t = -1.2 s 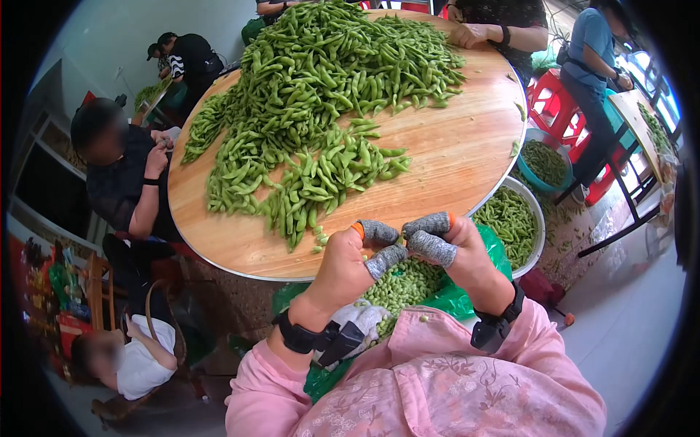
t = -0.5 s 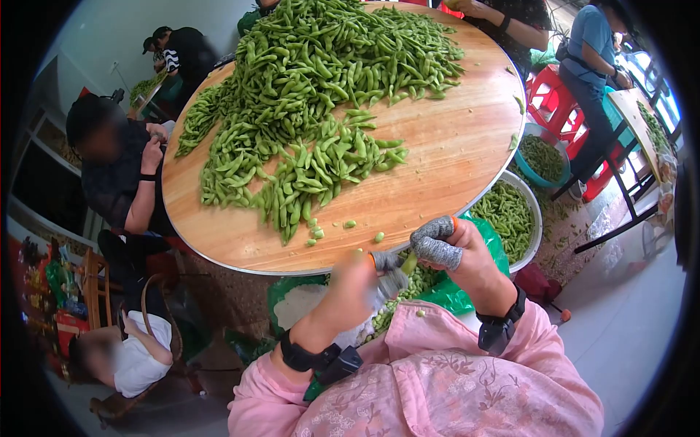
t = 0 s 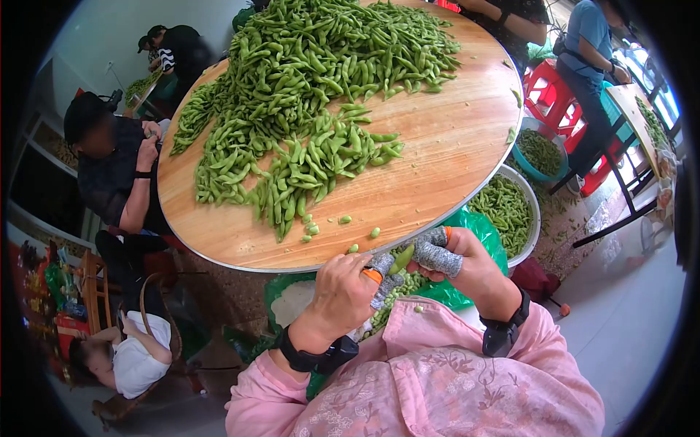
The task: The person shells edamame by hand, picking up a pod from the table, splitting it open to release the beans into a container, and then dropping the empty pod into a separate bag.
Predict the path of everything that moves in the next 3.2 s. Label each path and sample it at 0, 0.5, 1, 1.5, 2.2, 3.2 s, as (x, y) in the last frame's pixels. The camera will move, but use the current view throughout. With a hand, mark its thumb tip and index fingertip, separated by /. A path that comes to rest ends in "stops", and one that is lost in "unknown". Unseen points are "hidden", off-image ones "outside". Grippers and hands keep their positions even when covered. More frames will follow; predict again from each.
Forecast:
green edamame pod: (401, 259) (391, 258) (400, 262) (394, 259) (384, 276) (390, 252)
left hand: (378, 283)/(377, 268) (376, 281)/(372, 262) (392, 293)/(374, 263) (379, 277)/(388, 266) (372, 258)/(384, 263) (381, 272)/(392, 263)
right hand: (422, 249)/(413, 261) (418, 250)/(408, 258) (417, 252)/(412, 261) (415, 261)/(406, 259) (403, 282)/(393, 271) (393, 273)/(389, 264)

